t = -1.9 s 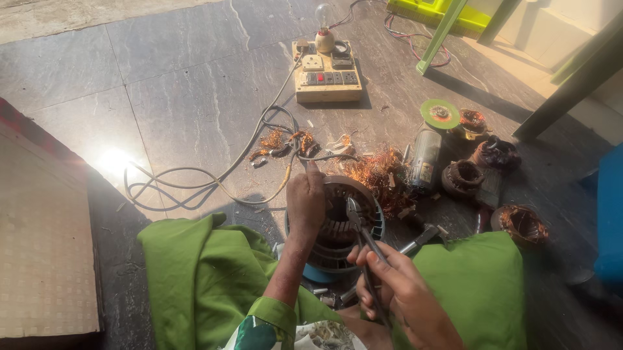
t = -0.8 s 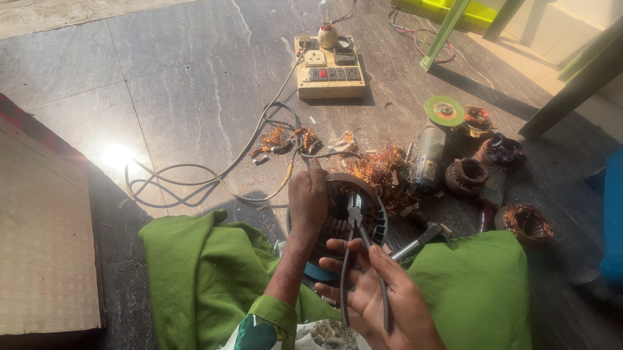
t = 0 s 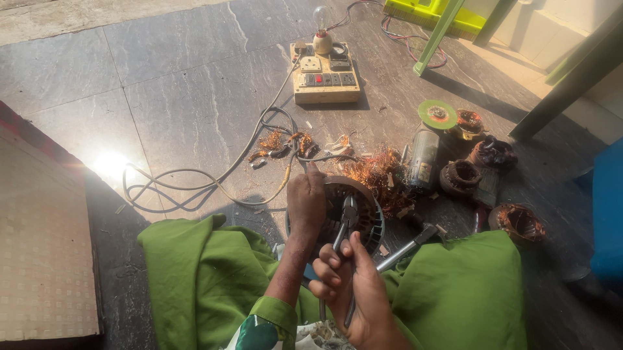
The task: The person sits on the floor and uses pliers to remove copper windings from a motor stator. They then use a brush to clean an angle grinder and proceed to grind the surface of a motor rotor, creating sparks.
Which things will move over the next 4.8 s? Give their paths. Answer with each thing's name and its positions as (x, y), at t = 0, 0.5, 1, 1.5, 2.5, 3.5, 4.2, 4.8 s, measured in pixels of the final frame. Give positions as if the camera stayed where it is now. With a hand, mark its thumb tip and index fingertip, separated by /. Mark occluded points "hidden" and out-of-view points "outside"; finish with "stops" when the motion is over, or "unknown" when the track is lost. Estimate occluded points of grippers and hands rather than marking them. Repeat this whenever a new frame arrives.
metal pliers: (346, 236) (351, 242) (356, 244) (381, 227) (351, 239) (349, 227) (348, 229) (344, 231)
left hand: (311, 163)/(330, 189) (318, 156)/(330, 187) (300, 163)/(322, 189) (303, 164)/(324, 182) (308, 164)/(327, 190) (307, 160)/(318, 185) stops
right hand: (361, 234)/(347, 251) (357, 247)/(343, 269) (353, 282)/(346, 265) (365, 262)/(357, 248) (345, 273)/(334, 243) (372, 251)/(338, 219) (361, 259)/(337, 228) (349, 261)/(345, 248)

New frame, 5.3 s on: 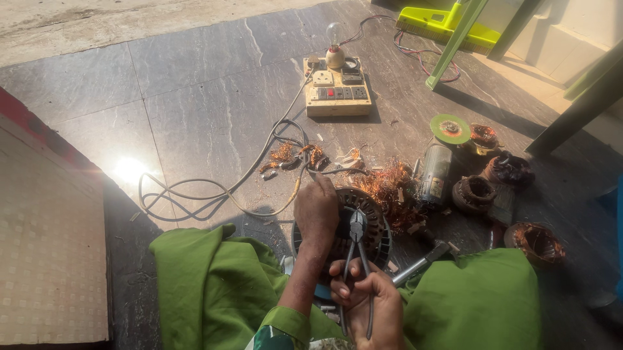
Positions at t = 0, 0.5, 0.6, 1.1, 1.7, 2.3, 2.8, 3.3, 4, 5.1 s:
metal pliers: (356, 249) (371, 260) (372, 262) (378, 268) (425, 281) (434, 227) (423, 232) (413, 243) (483, 210) (451, 231)
stripped slotted stator core: (348, 217) (357, 227) (357, 228) (359, 231) (352, 213) (346, 217) (342, 222) stops
tan insulation strip: hidden hidden hidden hidden (424, 227) (449, 176) hidden hidden hidden hidden
left hand: (321, 173)/(332, 203) (338, 178)/(343, 207) (339, 179)/(344, 209) (344, 181)/(346, 205) (327, 165)/(340, 195) (313, 163)/(339, 189) (305, 171)/(333, 197) (307, 171)/(333, 195) (307, 171)/(330, 197) (307, 175)/(329, 200)
right hand: (361, 285)/(359, 273) (374, 304)/(372, 294) (376, 308)/(373, 299) (383, 313)/(376, 308) (433, 345)/(432, 341) (420, 273)/(419, 266) (416, 264)/(408, 255) (411, 268)/(401, 252) (467, 222)/(477, 209) (348, 229)/(365, 197)

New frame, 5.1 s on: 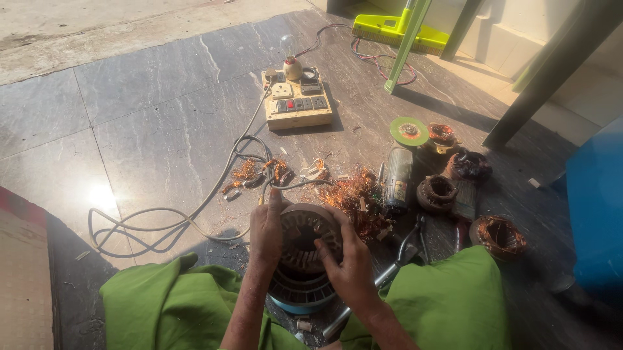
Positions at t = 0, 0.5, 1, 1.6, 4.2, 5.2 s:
stripped slotted stator core: (308, 238) (306, 235) (457, 219) (517, 305) (538, 301) (538, 301)
steel-handled hammer: (382, 280) (382, 280) (382, 280) (382, 280) (378, 255) (419, 217)
left hand: (271, 191)/(299, 213) (272, 190)/(296, 209) (252, 190)/(284, 209) (252, 197)/(268, 193) unknown
right hand: (317, 242)/(331, 208) (315, 230)/(325, 205) (451, 217)/(472, 196) (498, 323)/(508, 286) (343, 270)/(342, 254) (413, 218)/(416, 208)

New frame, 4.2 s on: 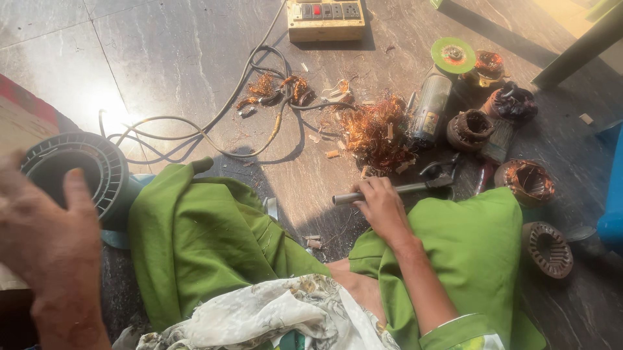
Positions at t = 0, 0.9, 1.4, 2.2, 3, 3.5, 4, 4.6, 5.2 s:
steel-handled hammer: (394, 191) (444, 155) (444, 185) (447, 163) stops
right hand: (354, 203)/(355, 188) (435, 159)/(440, 148) (430, 187)/(425, 176) (421, 211)/(438, 187) (346, 229)/(358, 197) (405, 247)/(408, 239) (443, 298)/(439, 274) (323, 230)/(318, 210) (386, 267)/(379, 248)

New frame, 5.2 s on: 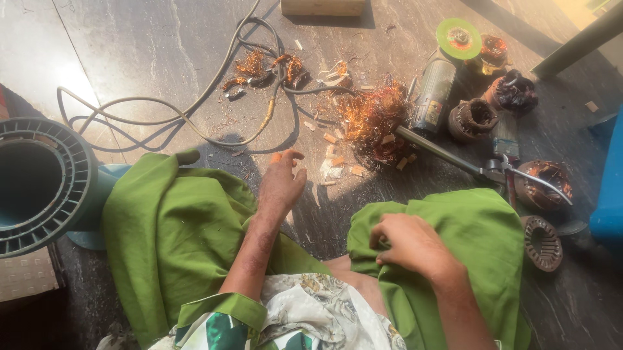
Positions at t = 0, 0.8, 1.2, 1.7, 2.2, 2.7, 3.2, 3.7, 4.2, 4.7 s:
grey and black power cord: (208, 90) (208, 90) (208, 90) (208, 90) (208, 90) (208, 90) (259, 136) (292, 112) (304, 116) (280, 117)
left hand: (302, 171)/(297, 157) (305, 171)/(301, 157) (307, 175)/(304, 160) (313, 162)/(309, 148) (349, 210)/(345, 196) (304, 151)/(300, 137) (286, 149)/(272, 123) (288, 137)/(290, 117) (298, 113)/(294, 108) (295, 126)/(296, 111)
right hand: (380, 259)/(373, 241) (353, 272)/(347, 257) (352, 288)/(353, 274) (420, 277)/(428, 264) (385, 341)/(356, 295) (348, 249)/(338, 233) (328, 197)/(322, 192) (303, 109)/(306, 101) (313, 139)/(305, 136) (327, 144)/(317, 133)

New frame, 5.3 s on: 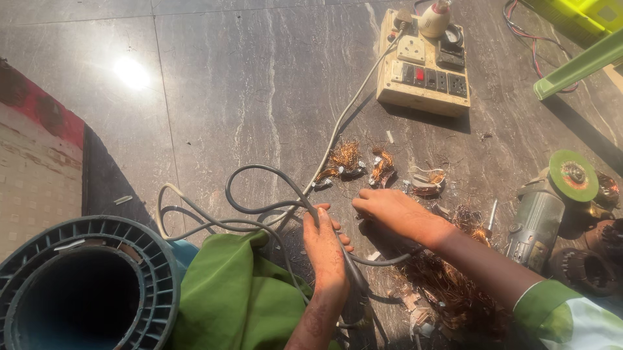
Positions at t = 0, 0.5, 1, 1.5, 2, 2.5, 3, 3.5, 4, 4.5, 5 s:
grey and black power cord: (316, 214) (308, 213) (309, 215) (301, 196) (300, 195) (282, 196) (296, 200) (290, 208) (279, 195) (268, 180) (252, 190)
large tangle of copper wire: (456, 277) (456, 277) (456, 277) (456, 277) (456, 277) (456, 277) (456, 277) (456, 277) (455, 269) (460, 282) (437, 263)
small frayed copper wire clump: (344, 159) (337, 189) (405, 227) (405, 227) (405, 227) (405, 227) (405, 227) (405, 227) hidden hidden hidden
small copper coil bundle: (382, 167) (382, 167) (388, 166) (389, 177) (391, 189) (393, 202) stops
white string and copper scrap: (427, 181) (427, 181) (427, 181) (427, 181) (427, 181) (427, 181) (427, 181) (427, 181) (423, 207) stops
left hand: (324, 212)/(331, 207) (319, 214)/(300, 208) (317, 231)/(299, 226) (318, 207)/(308, 201) (319, 209)/(312, 196) (296, 200)/(297, 194) (311, 208)/(310, 191) (303, 212)/(304, 197) (292, 198)/(293, 185) (277, 175)/(280, 165) (266, 175)/(227, 180)
right hand: (368, 217)/(361, 209) (336, 203)/(327, 176) (391, 210)/(389, 193) (351, 200)/(339, 173) (363, 222)/(360, 203) (366, 169)/(376, 158) (344, 139)/(354, 125) (457, 127)/(475, 119) (448, 245)/(436, 213) (447, 288)/(468, 233) (396, 295)/(414, 247)

